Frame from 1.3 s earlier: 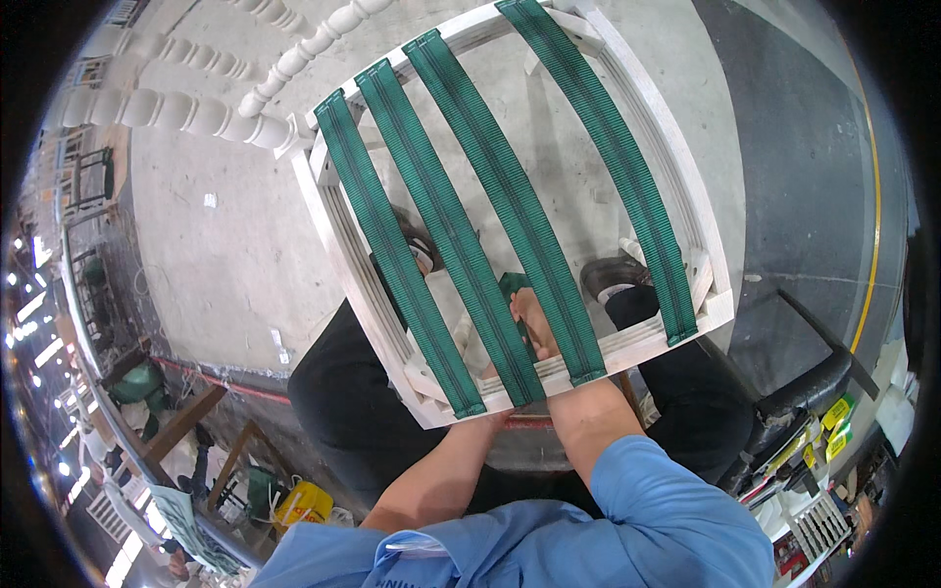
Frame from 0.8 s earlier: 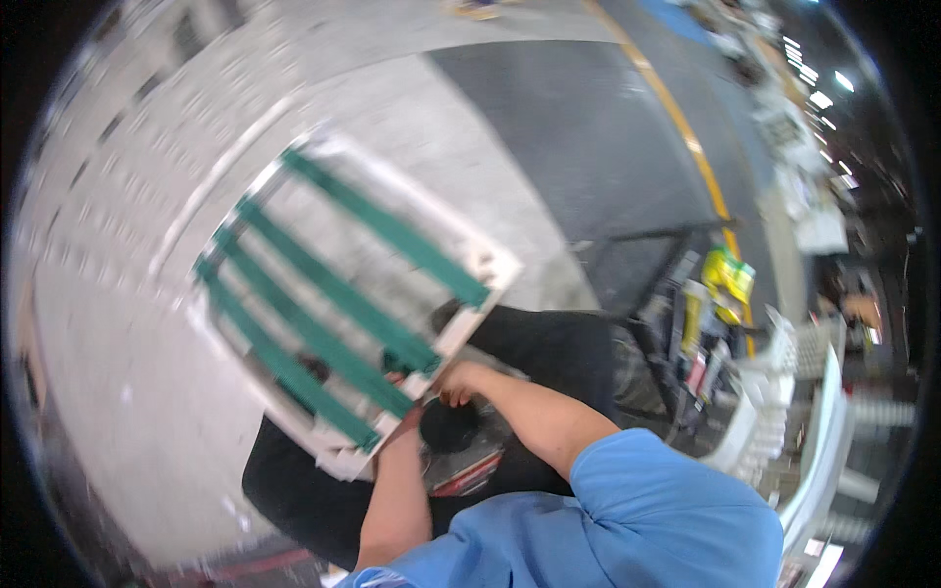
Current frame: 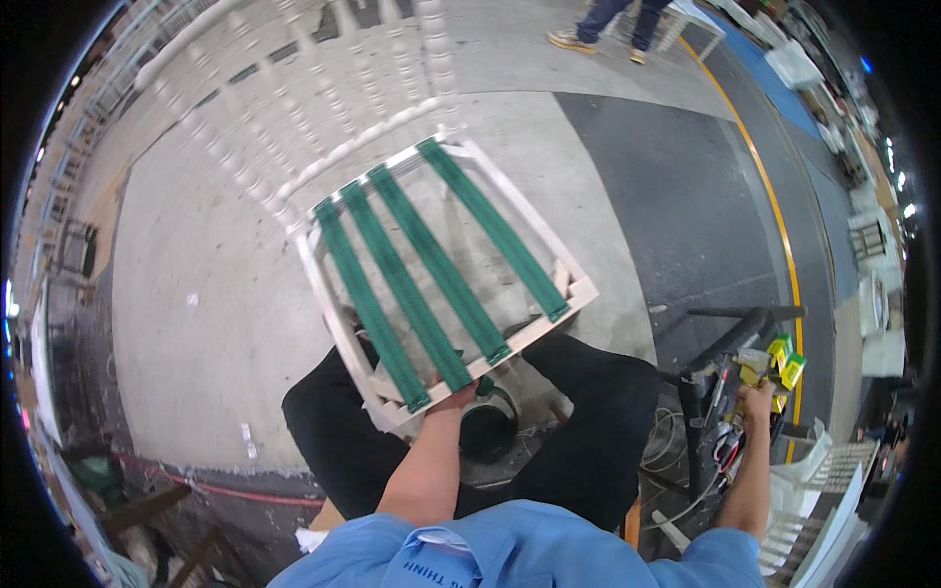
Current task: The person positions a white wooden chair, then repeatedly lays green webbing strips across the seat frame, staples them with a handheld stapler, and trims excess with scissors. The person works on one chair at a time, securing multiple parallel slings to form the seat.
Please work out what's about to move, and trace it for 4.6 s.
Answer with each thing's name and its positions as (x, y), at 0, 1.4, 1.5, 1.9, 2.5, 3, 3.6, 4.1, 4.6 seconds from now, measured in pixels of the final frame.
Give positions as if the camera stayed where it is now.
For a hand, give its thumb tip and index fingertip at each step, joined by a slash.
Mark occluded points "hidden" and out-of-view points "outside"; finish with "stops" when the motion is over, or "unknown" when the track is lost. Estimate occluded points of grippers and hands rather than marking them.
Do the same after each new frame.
yellow and grey pneumatic stapler: (751, 378) (503, 400) (497, 405) (523, 404) (527, 396) (502, 390) (485, 400) (696, 384) (730, 391)
long green webbing strip: (478, 388) (477, 385) (478, 390) (492, 402) (466, 407) (441, 373) (438, 375) (444, 392) (445, 395)
left hand: (435, 351)/(447, 350) (466, 344)/(468, 348) (465, 345)/(467, 351) (478, 356)/(499, 363) (462, 400)/(472, 402) (431, 344)/(446, 350) (435, 342)/(449, 351) (448, 376)/(442, 373) (447, 394)/(430, 393)
right hand: (737, 387)/(743, 377) (480, 406)/(494, 388) (476, 410)/(488, 392) (500, 406)/(513, 394) (503, 400)/(513, 388) (479, 395)/(492, 379) (469, 406)/(483, 392) (681, 379)/(684, 369) (737, 371)/(727, 382)

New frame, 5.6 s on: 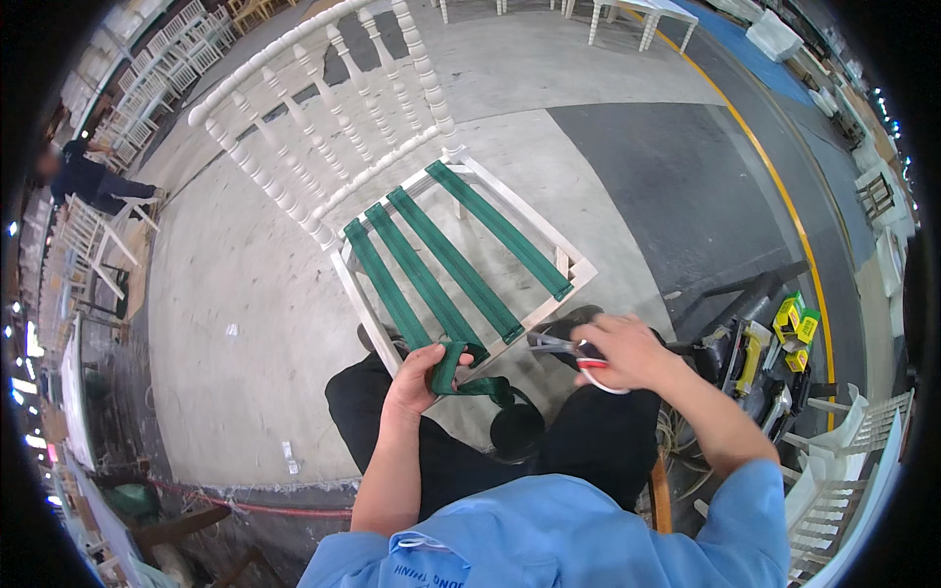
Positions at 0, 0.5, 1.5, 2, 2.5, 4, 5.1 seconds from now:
red and white handled scissors: (579, 357) (522, 349) (756, 408) stops
long green webbing strip: (453, 373) (452, 380) (524, 337) (489, 333) (402, 389) (546, 333) (469, 336)
left hand: (441, 343)/(460, 346) (445, 352)/(463, 351) (521, 340)/(525, 345) (479, 321)/(501, 303) (113, 411)/(140, 426) (489, 368)/(530, 380) (442, 301)/(451, 299)
right hand: (580, 383)/(582, 344) (527, 354)/(507, 339) (743, 370)/(755, 359) (549, 395)/(553, 365) (593, 352)/(577, 333) (584, 341)/(596, 320) (502, 381)/(507, 365)

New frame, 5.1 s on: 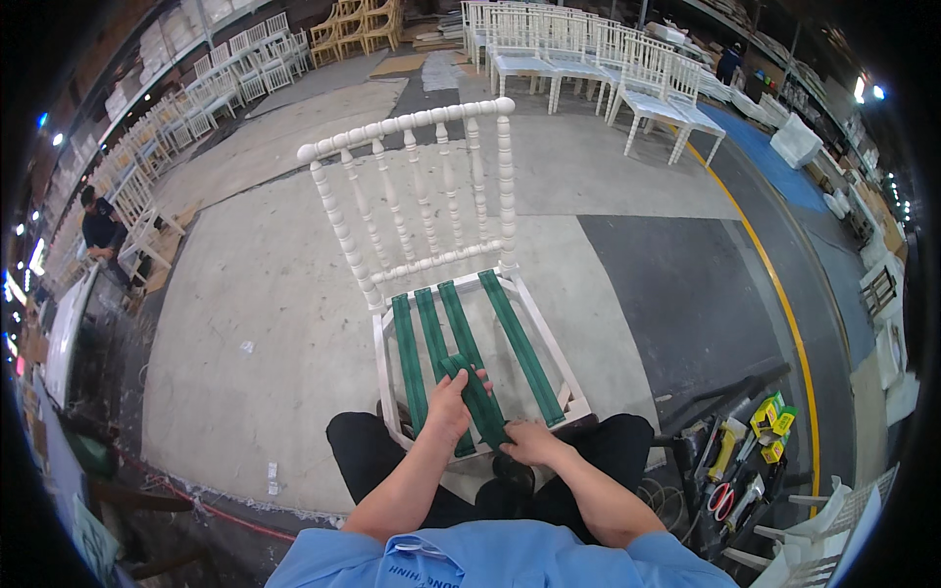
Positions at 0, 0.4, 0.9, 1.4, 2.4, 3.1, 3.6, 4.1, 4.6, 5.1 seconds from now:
yellow and grey pneumatic stapler: (723, 448) (723, 448) (723, 448) (723, 448) (723, 448) (723, 448) (725, 448) (729, 417) (521, 301) (498, 298)
long green webbing strip: (479, 403) (482, 417) (520, 414) (520, 409) (493, 366) (494, 372) (485, 395) (495, 374) stops
left hand: (464, 369)/(471, 369) (469, 379)/(476, 378) (522, 414)/(527, 411) (507, 392)/(508, 389) (475, 334)/(468, 318) (480, 319)/(469, 296) (470, 319)/(461, 296) (479, 315)/(469, 289) (481, 315)/(472, 290) (482, 319)/(477, 295)
right hand: (500, 446)/(506, 434) (500, 481)/(501, 466) (528, 389)/(526, 391) (528, 389)/(528, 378) (481, 291)/(482, 293) (545, 314)/(545, 312) (720, 460)/(730, 463) (713, 419)/(726, 402) (505, 289)/(510, 295) (480, 289)/(485, 296)

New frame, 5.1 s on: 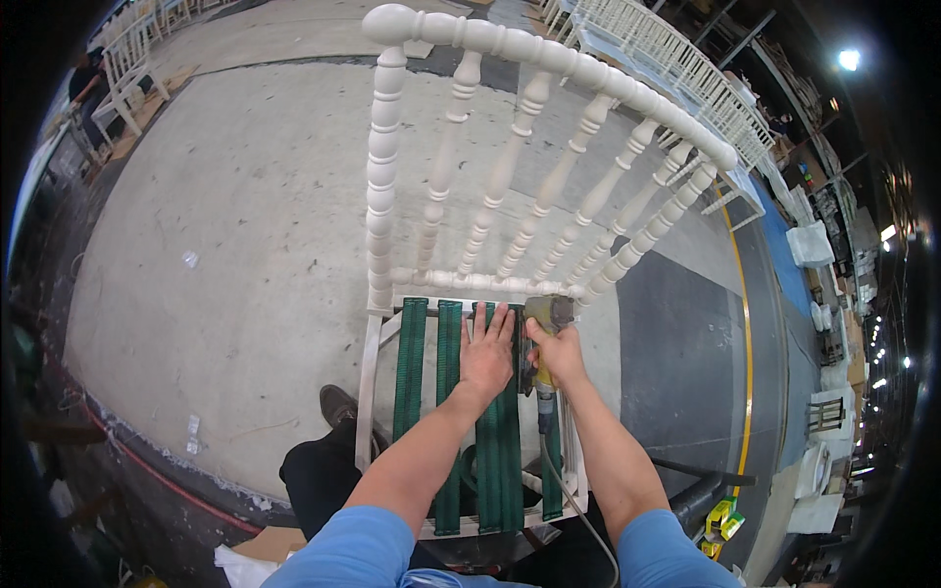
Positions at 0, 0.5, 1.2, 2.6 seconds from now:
yellow and grey pneumatic stapler: (544, 338) (538, 340) (536, 340) (724, 548)
long green webbing strip: (509, 426) (510, 422) (510, 426) (487, 412)
left hand: (507, 347)/(510, 313) (508, 343)/(495, 331) (503, 339)/(496, 331) (502, 301)/(510, 307)
right hand: (526, 318)/(527, 326) (521, 320)/(524, 327) (517, 326)/(519, 332) (735, 529)/(730, 530)

